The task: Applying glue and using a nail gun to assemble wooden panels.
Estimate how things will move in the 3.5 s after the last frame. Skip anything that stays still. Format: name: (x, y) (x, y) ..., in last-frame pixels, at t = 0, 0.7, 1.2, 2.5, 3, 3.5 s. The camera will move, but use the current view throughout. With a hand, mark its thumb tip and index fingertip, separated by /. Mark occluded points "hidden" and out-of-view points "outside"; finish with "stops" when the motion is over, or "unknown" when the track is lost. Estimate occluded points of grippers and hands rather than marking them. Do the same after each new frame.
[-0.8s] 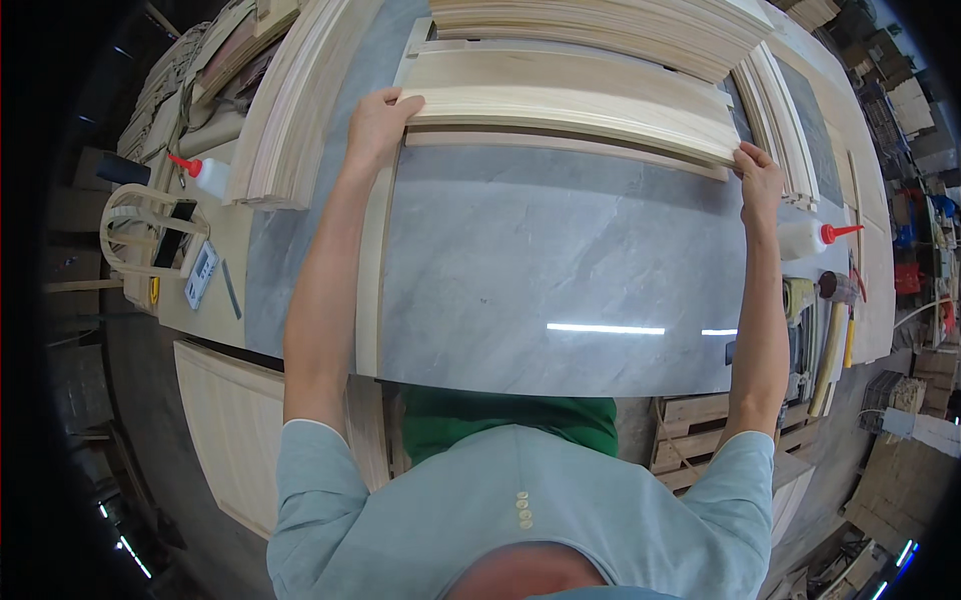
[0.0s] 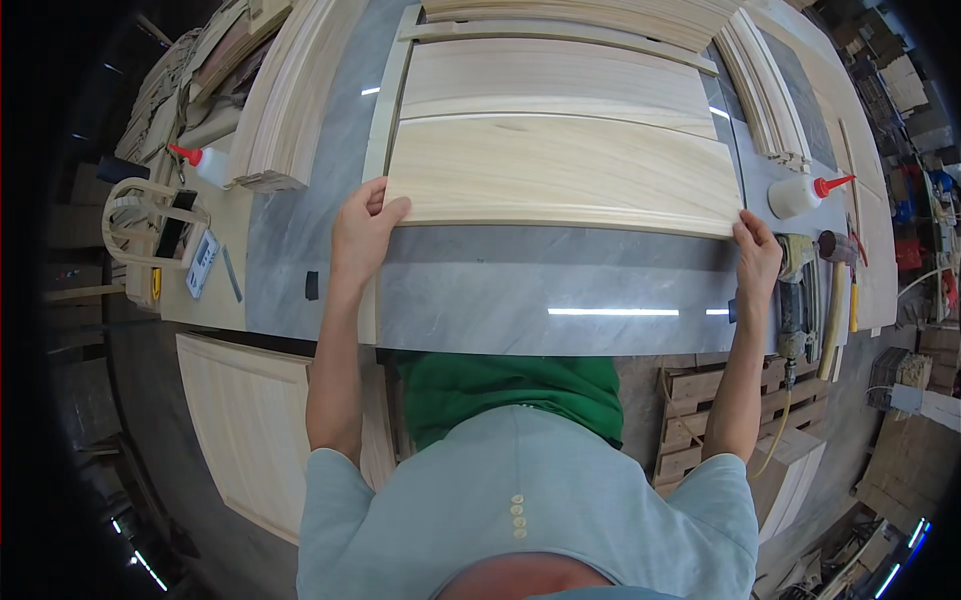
pale wooden panel with moulded edge: (568, 169) (563, 168) (562, 297) (559, 287) stops
pale wooden panel with fine grain: (568, 222) (562, 222) (567, 169) stops
small black block: (733, 310) (733, 310) (733, 310) (740, 305) (742, 305) (643, 288)
left hand: (402, 201)/(393, 182) (390, 201)/(377, 182) (379, 341)/(369, 310) (423, 314)/(421, 286) (433, 317)/(434, 289) (580, 307)/(590, 266)
right hand: (737, 223)/(739, 214) (735, 225)/(738, 215) (727, 344)/(734, 330) (744, 309)/(751, 294) (742, 309)/(746, 295) (647, 288)/(648, 271)

